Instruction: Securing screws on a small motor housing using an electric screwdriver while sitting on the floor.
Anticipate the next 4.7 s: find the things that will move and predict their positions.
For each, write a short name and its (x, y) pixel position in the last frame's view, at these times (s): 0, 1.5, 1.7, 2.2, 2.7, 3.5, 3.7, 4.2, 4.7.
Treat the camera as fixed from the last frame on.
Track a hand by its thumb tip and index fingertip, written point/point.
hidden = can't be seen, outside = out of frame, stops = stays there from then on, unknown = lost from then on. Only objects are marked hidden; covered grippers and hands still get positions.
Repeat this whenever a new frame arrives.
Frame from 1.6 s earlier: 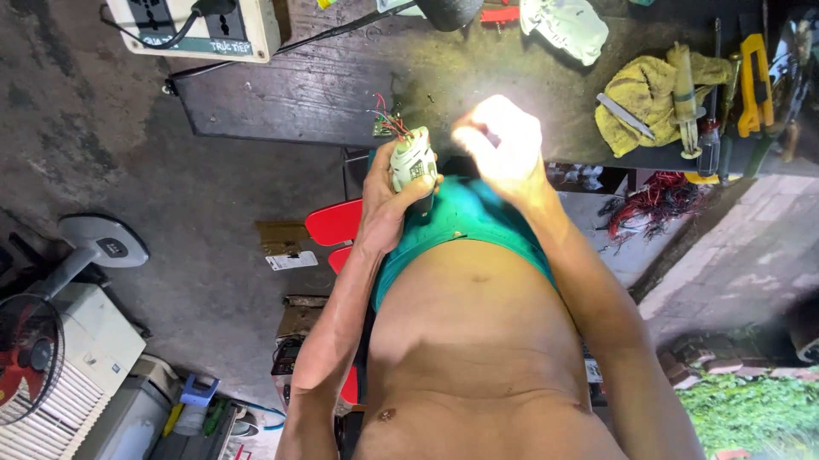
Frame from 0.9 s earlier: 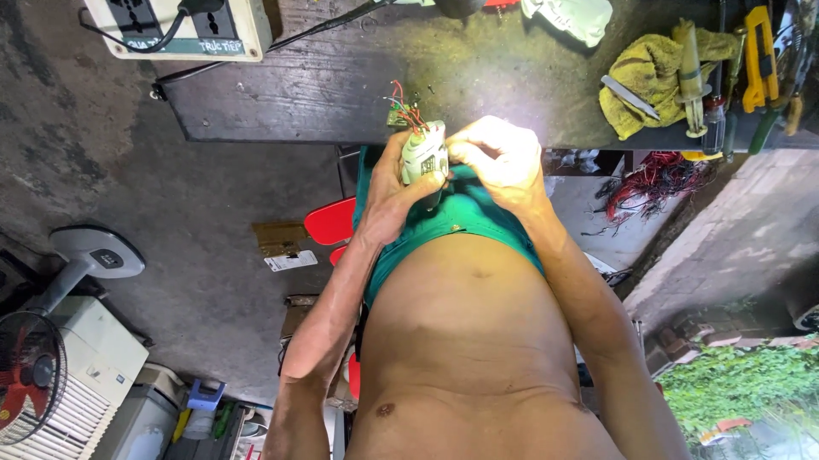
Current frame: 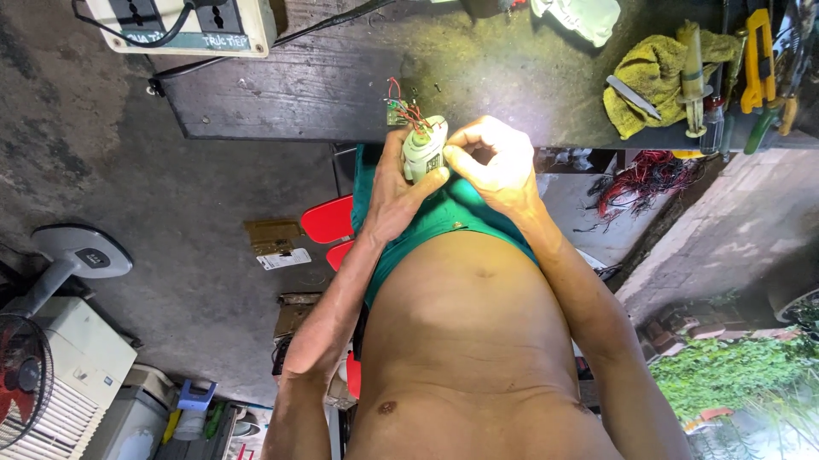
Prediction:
white motor housing with wires: (424, 151) (413, 153) (410, 154) (421, 156) (426, 156) (431, 156) (432, 158) (437, 165) (439, 172)
small black screw: (436, 87) (436, 87) (436, 87) hidden hidden (439, 159) (442, 158) (449, 165) (453, 172)
left hand: (446, 174)/(425, 135) (425, 176)/(416, 129) (421, 177)/(416, 129) (426, 190)/(428, 132) (429, 192)/(430, 130) (442, 190)/(425, 125) (443, 193)/(427, 127) (437, 198)/(432, 135) (439, 203)/(436, 143)
right hand: (447, 152)/(450, 151) (464, 121)/(463, 101) (450, 91)/(451, 65) (441, 104)/(435, 81) (485, 97)/(485, 84) (432, 164)/(449, 141) (440, 161)/(460, 140) (455, 176)/(474, 135) (461, 180)/(469, 147)

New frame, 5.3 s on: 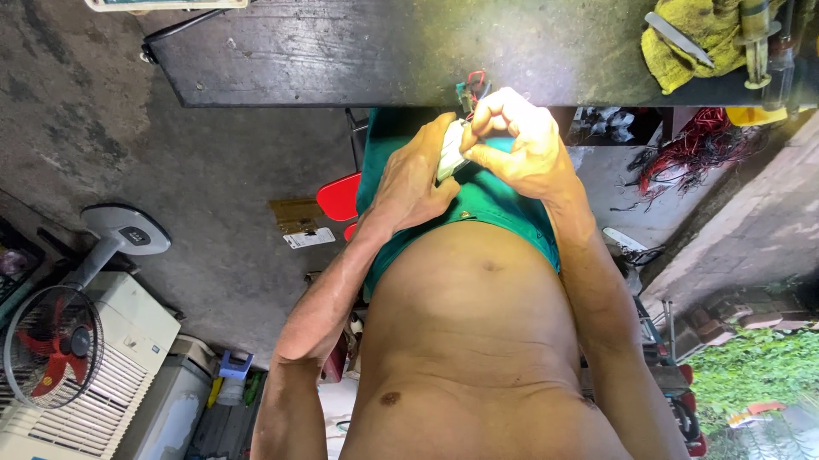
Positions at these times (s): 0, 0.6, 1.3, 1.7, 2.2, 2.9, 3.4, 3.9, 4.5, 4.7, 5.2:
white motor housing with wires: (450, 149) (452, 154) (456, 159) (455, 156) (457, 150) (446, 173) (453, 136) (420, 98) (406, 103) (406, 113) (424, 122)
black and yellow electric screwdriver: hidden hidden hidden hidden hidden hidden hidden hidden hidden (575, 10) (551, 185)
left hand: (446, 182)/(453, 113) (447, 186)/(454, 122) (452, 193)/(459, 128) (449, 191)/(459, 128) (452, 184)/(457, 121) (447, 203)/(453, 143) (467, 159)/(461, 109) (432, 113)/(422, 75) (418, 120)/(405, 78) (417, 128)/(405, 85) (439, 139)/(419, 97)
right hand: (457, 150)/(467, 129) (469, 153)/(475, 126) (468, 159)/(471, 145) (471, 155)/(481, 122) (476, 150)/(483, 121) (457, 173)/(460, 160) (551, 68)/(536, 62) outside outside (563, 13)/(575, 6) (567, 219)/(568, 174)

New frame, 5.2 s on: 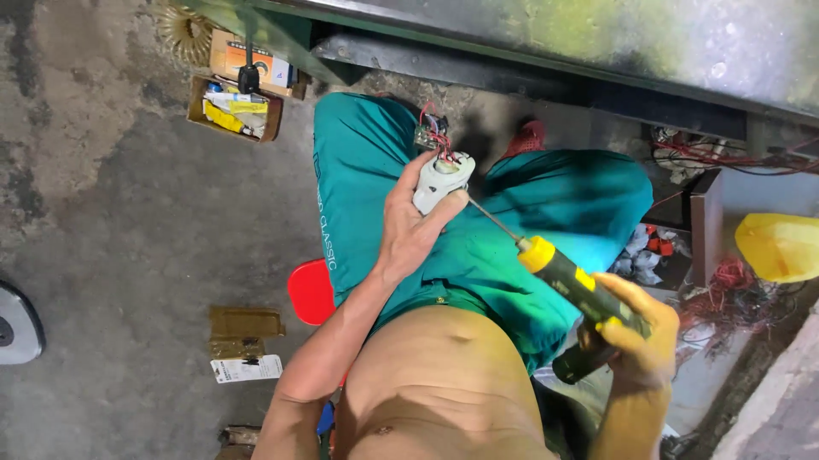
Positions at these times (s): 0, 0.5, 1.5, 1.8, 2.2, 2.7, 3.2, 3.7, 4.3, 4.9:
white motor housing with wires: (443, 181) (437, 186) (449, 195) (449, 196) (453, 204) (445, 203) (449, 205) (440, 205) stops
black and yellow electric screwdriver: (582, 290) (604, 316) (568, 314) (568, 311) (552, 325) (541, 316) (540, 320) (530, 318) (522, 320) (522, 319)
left hand: (460, 202)/(441, 154) (456, 204)/(434, 157) (466, 216)/(443, 164) (464, 213)/(438, 161) (463, 220)/(443, 162) (455, 218)/(434, 163) (459, 223)/(440, 166) (449, 222)/(428, 169) (437, 224)/(426, 172) (435, 227)/(424, 177)
right hand: (609, 335)/(601, 280) (623, 364)/(632, 308) (583, 359)/(602, 307) (585, 356)/(593, 304) (553, 359)/(571, 313) (549, 350)/(564, 299) (541, 349)/(555, 307) (534, 350)/(546, 309) (528, 352)/(542, 316) (536, 346)/(545, 313)

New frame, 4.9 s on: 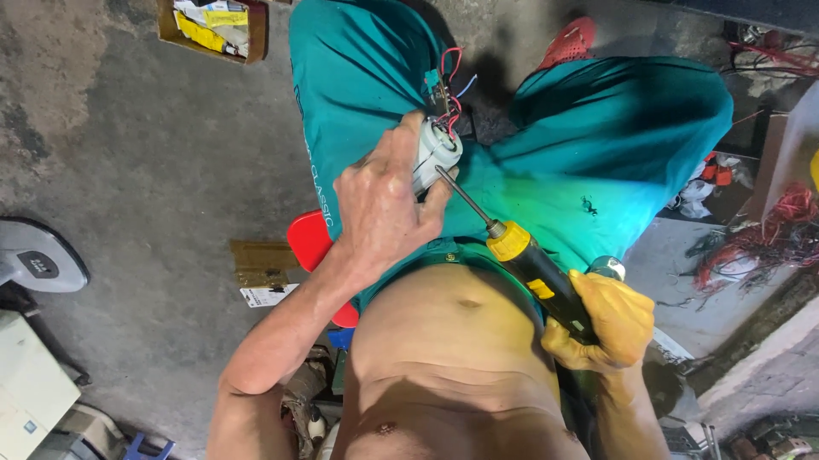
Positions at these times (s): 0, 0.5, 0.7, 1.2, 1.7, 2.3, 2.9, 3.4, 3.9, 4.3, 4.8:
white motor housing with wires: (435, 153) (435, 152) (434, 151) (437, 148) (405, 125) (407, 140) (406, 145) (395, 151) (395, 144) stops
black and yellow electric screwdriver: (544, 281) (540, 278) (539, 276) (536, 273) (555, 281) (540, 281) (538, 284) (526, 297) (503, 287) (496, 288) (508, 284)
left hand: (437, 177)/(418, 112) (437, 173)/(422, 111) (434, 177)/(420, 111) (444, 168)/(423, 108) (423, 165)/(408, 86) (433, 175)/(421, 104) (434, 178)/(422, 121) (427, 174)/(413, 128) (419, 168)/(411, 127) (416, 164)/(406, 128) (415, 164)/(412, 133)
right hand: (559, 312)/(572, 276) (549, 308)/(568, 272) (553, 308)/(566, 271) (545, 305)/(571, 268) (564, 329)/(593, 279) (552, 332)/(576, 279) (549, 330)/(572, 279) (537, 342)/(565, 301) (513, 333)/(539, 285) (508, 337)/(531, 286) (513, 333)/(537, 280)

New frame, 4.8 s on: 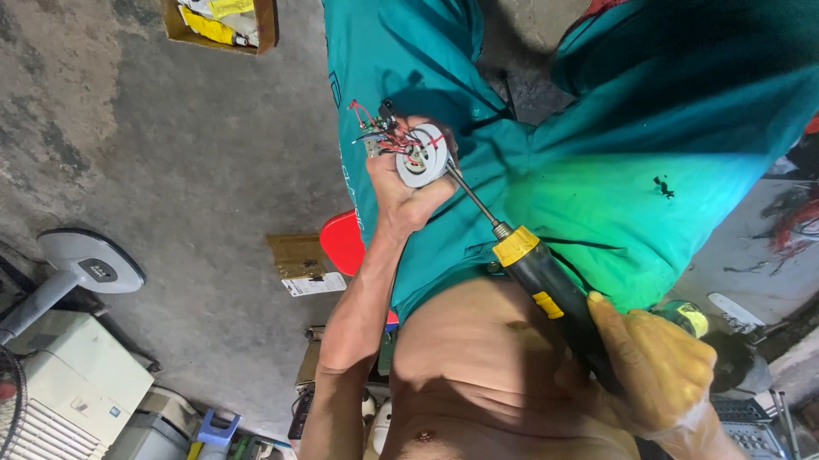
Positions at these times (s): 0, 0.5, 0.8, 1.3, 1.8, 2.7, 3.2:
white motor housing with wires: (424, 155) (431, 154) (432, 154) (435, 151) (416, 129) (420, 216) (447, 218)
black and yellow electric screwdriver: (561, 300) (567, 301) (567, 301) (569, 304) (583, 299) hidden hidden
left hand: (451, 179)/(445, 146) (455, 178)/(454, 148) (458, 180)/(454, 149) (458, 180)/(456, 158) (445, 149)/(430, 118) (368, 177)/(450, 183) (390, 172)/(481, 185)
right hand: (568, 351)/(595, 298) (573, 348)/(610, 301) (577, 350)/(611, 303) (578, 355)/(617, 304) (599, 357)/(638, 306) unknown

